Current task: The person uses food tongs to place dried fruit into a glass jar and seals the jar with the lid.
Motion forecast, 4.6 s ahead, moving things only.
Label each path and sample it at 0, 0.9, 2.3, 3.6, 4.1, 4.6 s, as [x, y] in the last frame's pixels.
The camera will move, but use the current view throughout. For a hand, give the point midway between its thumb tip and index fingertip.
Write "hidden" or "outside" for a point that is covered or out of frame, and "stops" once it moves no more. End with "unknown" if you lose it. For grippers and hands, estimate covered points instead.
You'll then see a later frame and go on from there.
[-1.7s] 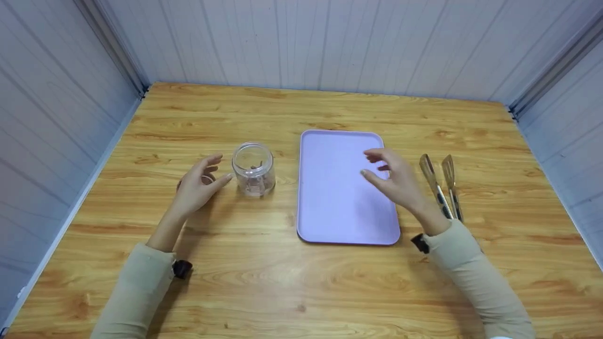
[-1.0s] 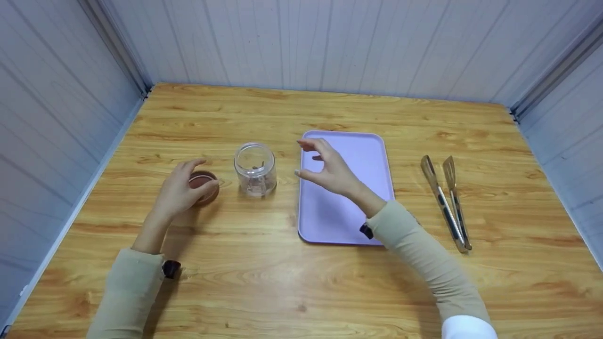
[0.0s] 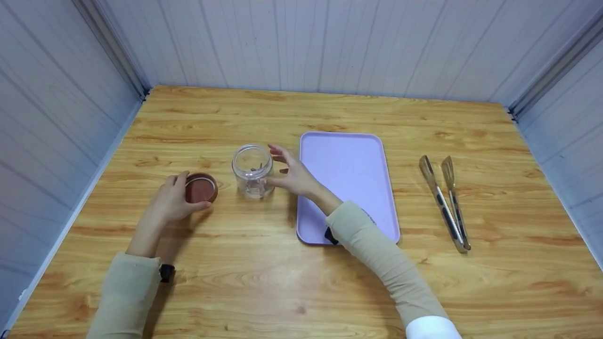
clear glass jar with dried fruit: [253, 171] [253, 172] [265, 159] [325, 162] [331, 173] [333, 177]
brown round jar lid: [201, 188] [202, 190] [201, 190] [200, 178] [193, 169] [203, 172]
left hand: [195, 185] [194, 190] [193, 192] [191, 177] [176, 160] [187, 158]
right hand: [264, 160] [255, 164] [262, 149] [324, 155] [328, 171] [329, 177]

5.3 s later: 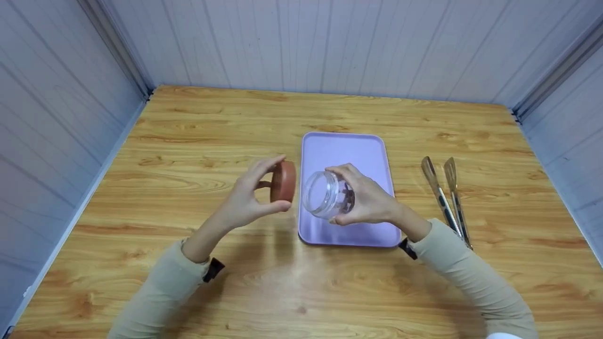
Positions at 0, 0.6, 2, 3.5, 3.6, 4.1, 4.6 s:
brown round jar lid: [284, 185] [308, 189] [316, 195] [317, 198] [317, 200] [315, 199] [313, 205]
left hand: [285, 179] [314, 185] [315, 188] [318, 192] [318, 194] [316, 194] [313, 195]

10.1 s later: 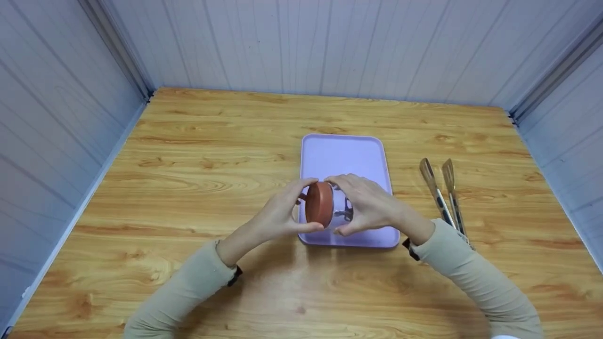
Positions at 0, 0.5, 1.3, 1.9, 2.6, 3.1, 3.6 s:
clear glass jar with dried fruit: [340, 205] [340, 206] [338, 206] [336, 202] [298, 202] [259, 187] [254, 180]
brown round jar lid: [319, 204] [319, 205] [317, 204] [315, 199] [284, 189] [253, 173] [250, 166]
left hand: [318, 202] [317, 195] [318, 200] [317, 196] [288, 187] [255, 172] [251, 164]
right hand: [326, 205] [326, 206] [323, 206] [321, 201] [351, 187] [411, 177] [440, 181]

